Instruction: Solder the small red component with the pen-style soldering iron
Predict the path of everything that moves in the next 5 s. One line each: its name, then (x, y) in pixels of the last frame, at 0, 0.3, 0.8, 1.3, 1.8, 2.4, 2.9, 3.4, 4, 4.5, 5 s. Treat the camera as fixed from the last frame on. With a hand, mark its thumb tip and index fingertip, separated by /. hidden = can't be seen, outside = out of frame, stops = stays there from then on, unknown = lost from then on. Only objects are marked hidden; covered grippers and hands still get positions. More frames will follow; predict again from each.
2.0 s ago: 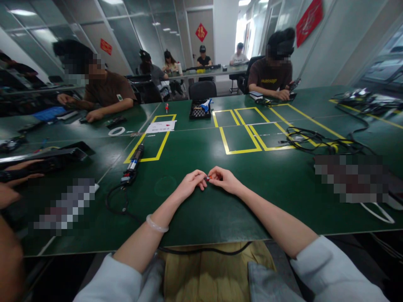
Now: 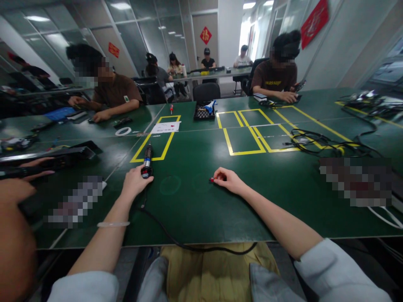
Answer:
black pen-style soldering iron with cord: (170, 162) (179, 162) (210, 164) (210, 164) (211, 163) (197, 160) (146, 162) (136, 162) stops
right hand: (214, 181)/(215, 179) (215, 181)/(215, 178) (219, 178)/(218, 177) (216, 177)/(216, 178) (217, 173)/(217, 175) (218, 176)/(216, 176) (217, 177)/(216, 178) (217, 177)/(216, 179) (213, 183)/(211, 180) stops

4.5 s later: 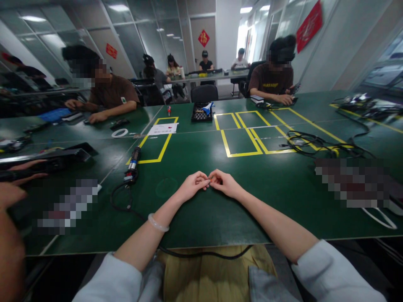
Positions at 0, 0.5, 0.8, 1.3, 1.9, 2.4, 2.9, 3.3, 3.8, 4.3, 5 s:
black pen-style soldering iron with cord: (133, 166) (133, 166) (133, 166) (133, 166) (154, 165) (205, 166) (212, 166) (211, 165) (174, 164) (135, 164) (131, 164)
small red component: (208, 181) (208, 182) (210, 180) (209, 181) (209, 180) (211, 179) (210, 180) (212, 177) hidden hidden (157, 168)
left hand: (210, 182)/(208, 181) (209, 186)/(209, 183) (194, 178)/(195, 166) (140, 175)/(131, 171) (161, 177)/(152, 173) (208, 185)/(204, 171) (213, 186)/(208, 169) (214, 181)/(209, 166) (174, 178)/(169, 166) (139, 172)/(130, 166) (158, 162)/(158, 162)

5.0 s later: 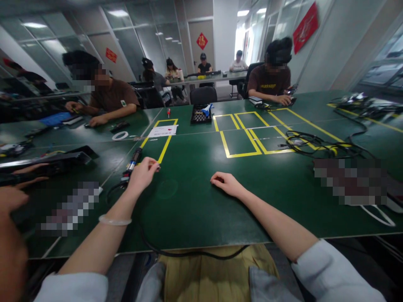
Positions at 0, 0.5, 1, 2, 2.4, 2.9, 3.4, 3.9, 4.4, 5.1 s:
black pen-style soldering iron with cord: (131, 166) (131, 166) (131, 166) (131, 166) (132, 165) (141, 166) (192, 164) (207, 168) stops
small red component: (157, 169) (209, 182) (209, 181) (210, 183) (210, 182) (209, 182) (213, 180) (211, 180) (208, 181) hidden
left hand: (159, 164)/(158, 164) (212, 179)/(214, 172) (211, 182)/(209, 181) (191, 169)/(192, 166) (138, 177)/(127, 171) (147, 178)/(141, 171) (196, 181)/(191, 167) (209, 186)/(206, 170) (209, 186)/(206, 169) (206, 180)/(202, 166)

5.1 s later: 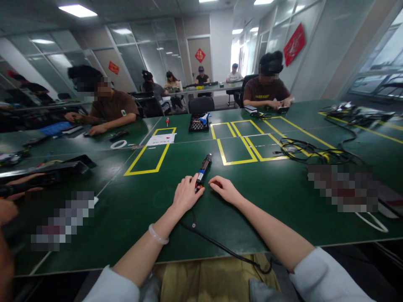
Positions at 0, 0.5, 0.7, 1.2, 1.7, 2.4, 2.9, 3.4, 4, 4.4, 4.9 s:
black pen-style soldering iron with cord: (202, 174) (155, 175) (136, 176) (122, 177) stops
small red component: hidden hidden hidden hidden (179, 186) (204, 191) stops
left hand: (203, 188)/(198, 174) (155, 188)/(150, 178) (138, 189)/(130, 180) (124, 188)/(117, 189) (182, 178)/(183, 179) (206, 190)/(206, 187) (206, 191)/(205, 189) (206, 193)/(205, 189) (206, 192)/(205, 189) (168, 182)/(167, 174) (129, 190)/(120, 186)
right hand: (211, 185)/(209, 185) (211, 186)/(209, 188) (210, 187)/(210, 189) (210, 187)/(209, 190) (209, 188)/(209, 190) (205, 190)/(207, 190) (206, 192)/(207, 189) (206, 190)/(207, 190) (208, 193)/(206, 189) stops

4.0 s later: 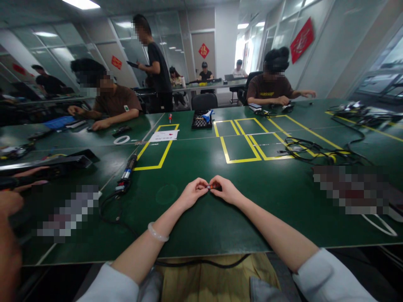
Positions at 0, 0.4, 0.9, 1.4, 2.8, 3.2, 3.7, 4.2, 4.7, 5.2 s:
black pen-style soldering iron with cord: (127, 174) (127, 174) (126, 173) (157, 172) (206, 172) (189, 171) (144, 169) (134, 170) stops
small red component: (208, 187) (210, 188) (209, 188) (208, 187) (209, 185) hidden hidden hidden (191, 184) (208, 189)
left hand: (210, 190)/(208, 187) (171, 178)/(170, 170) (132, 186)/(123, 181) (164, 185)/(157, 178) (209, 187)/(204, 173) (190, 185)/(185, 172) (147, 181)/(139, 172) (137, 180)/(129, 177) (195, 176)/(196, 176) (209, 185)/(211, 177)

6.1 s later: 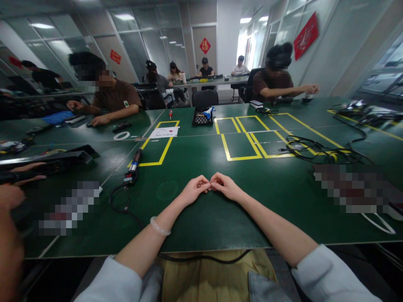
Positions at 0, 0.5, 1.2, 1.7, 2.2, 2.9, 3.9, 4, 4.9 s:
black pen-style soldering iron with cord: (133, 168) (133, 168) (135, 164) (139, 166) (191, 168) (207, 170) (158, 167) (152, 166) (129, 167)
left hand: (211, 185)/(209, 186) (211, 187)/(209, 185) (140, 172)/(128, 173) (145, 179)/(137, 170) (194, 185)/(191, 170) (208, 190)/(206, 172) (159, 179)/(153, 168) (153, 178)/(146, 169) unknown

